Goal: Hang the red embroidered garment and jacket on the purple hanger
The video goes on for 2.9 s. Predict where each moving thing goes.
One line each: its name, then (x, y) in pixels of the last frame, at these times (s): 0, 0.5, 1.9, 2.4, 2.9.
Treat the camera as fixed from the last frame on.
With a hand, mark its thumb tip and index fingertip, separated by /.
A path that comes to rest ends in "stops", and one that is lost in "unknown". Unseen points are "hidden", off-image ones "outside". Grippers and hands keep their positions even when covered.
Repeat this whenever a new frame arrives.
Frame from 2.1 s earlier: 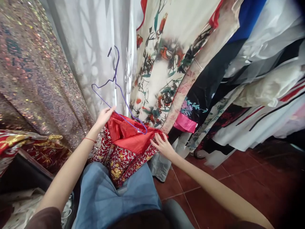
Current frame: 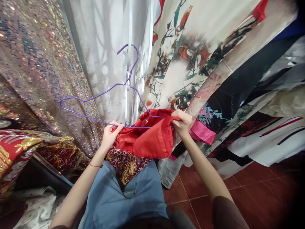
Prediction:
red embroidered skirt: (138, 148) (140, 134) (127, 133) (125, 131) (123, 134)
purple wire hanger: (122, 102) (122, 97) (128, 91) (128, 91) (124, 89)
left hand: (124, 125)/(122, 129) (127, 128)/(125, 130) (81, 94)/(81, 98) unknown
right hand: (169, 116)/(171, 121) (127, 97)/(136, 101) (143, 98)/(145, 99) (148, 101)/(148, 102) (146, 104)/(144, 104)

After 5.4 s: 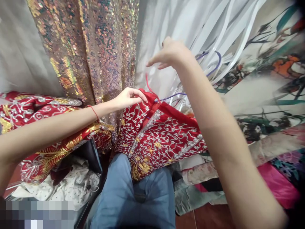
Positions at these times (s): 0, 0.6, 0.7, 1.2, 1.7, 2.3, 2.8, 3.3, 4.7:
red embroidered skirt: (156, 135) (163, 132) (163, 132) (163, 132) (165, 131) (169, 130) (166, 135) (164, 135) (164, 138)
left hand: (142, 101)/(146, 101) (143, 99)/(146, 100) (143, 99)/(145, 100) (142, 99)/(146, 98) (143, 98)/(147, 98) (143, 100)/(147, 99) (137, 115)/(142, 107) (135, 137)/(135, 137) (141, 93)/(136, 92)
right hand: (149, 59)/(150, 70) (137, 129)/(137, 132) (138, 130)/(137, 132) (135, 133)/(133, 137) (139, 128)/(135, 131) (144, 128)/(139, 130) (138, 137)/(134, 139) (137, 136)/(133, 138) (213, 135)/(213, 130)

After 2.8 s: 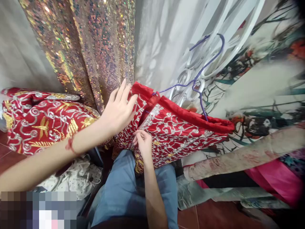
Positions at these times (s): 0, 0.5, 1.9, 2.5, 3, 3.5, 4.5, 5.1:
left hand: (135, 109)/(140, 101) (136, 132)/(135, 133) (140, 86)/(135, 86) (128, 84)/(127, 96) (150, 97)/(143, 100) (144, 106)/(142, 106) (145, 120)/(144, 119) (148, 109)/(148, 108)
right hand: (137, 132)/(134, 134) (137, 131)/(132, 133) (217, 130)/(218, 124) (229, 111)/(230, 113) (201, 105)/(200, 110) (199, 104)/(198, 111) (198, 108)/(197, 110) (198, 111)/(204, 103)

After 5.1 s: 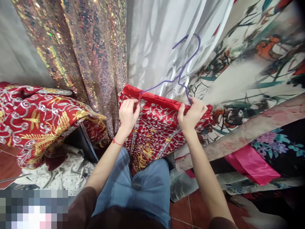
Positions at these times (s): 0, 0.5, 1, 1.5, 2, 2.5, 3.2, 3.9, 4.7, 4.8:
left hand: (139, 104)/(138, 104) (137, 102)/(136, 105) (141, 107)/(141, 111) (140, 111)/(140, 110) (134, 105)/(136, 108) (133, 106)/(132, 107) (135, 111)/(131, 116) (134, 111)/(132, 112) (134, 109)/(133, 107) (135, 110)/(135, 107)
right hand: (183, 105)/(188, 98) (135, 116)/(135, 114) (133, 120)/(134, 120) (135, 116)/(134, 116) (140, 114)/(137, 115) (130, 127)/(130, 130) (133, 111)/(134, 116) (133, 110)/(136, 111) (134, 108)/(133, 108) (136, 109)/(134, 110)

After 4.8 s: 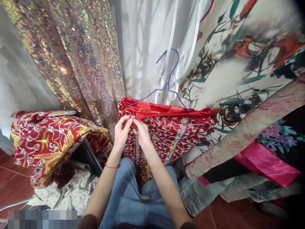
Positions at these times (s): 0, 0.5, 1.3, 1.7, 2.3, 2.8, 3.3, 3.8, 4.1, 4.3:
left hand: (133, 120)/(133, 117) (134, 119)/(136, 120) (133, 119)/(128, 120) (129, 116)/(125, 117) (134, 121)/(134, 123) (130, 120)/(131, 121) (126, 106)/(127, 110) (118, 106)/(121, 105) (136, 124)/(134, 123) (137, 125)/(135, 124)
right hand: (133, 119)/(132, 120) (134, 120)/(138, 123) (132, 124)/(134, 122) (132, 126)/(134, 129) (144, 137)/(144, 140) (130, 116)/(128, 116) (153, 108)/(149, 112) (140, 123)/(137, 120) (139, 117)/(134, 116) (135, 120)/(132, 120)

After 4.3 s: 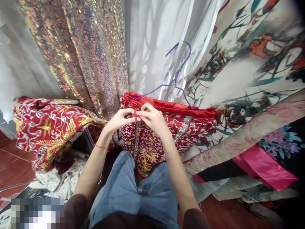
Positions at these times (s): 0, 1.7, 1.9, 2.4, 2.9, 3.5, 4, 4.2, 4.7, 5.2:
red embroidered skirt: (161, 132) (158, 132) (159, 131) (156, 131) stops
red and gold embroidered jacket: (53, 128) (53, 128) (53, 128) (53, 128) (53, 128) (53, 128) (45, 130) (27, 135) outside (95, 91)
left hand: (140, 120)/(137, 119) (130, 97)/(130, 96) (129, 93)/(130, 94) (126, 95)/(127, 101) (124, 96)/(124, 104) (126, 101)/(121, 94) (85, 143)/(92, 147) (57, 140)/(78, 139) unknown
right hand: (138, 115)/(134, 114) (197, 121)/(201, 110) (207, 110)/(204, 116) (202, 106)/(202, 117) (202, 107)/(201, 118) (174, 102)/(177, 94) (42, 134)/(37, 133) (11, 135)/(5, 128) outside (106, 106)/(113, 102)

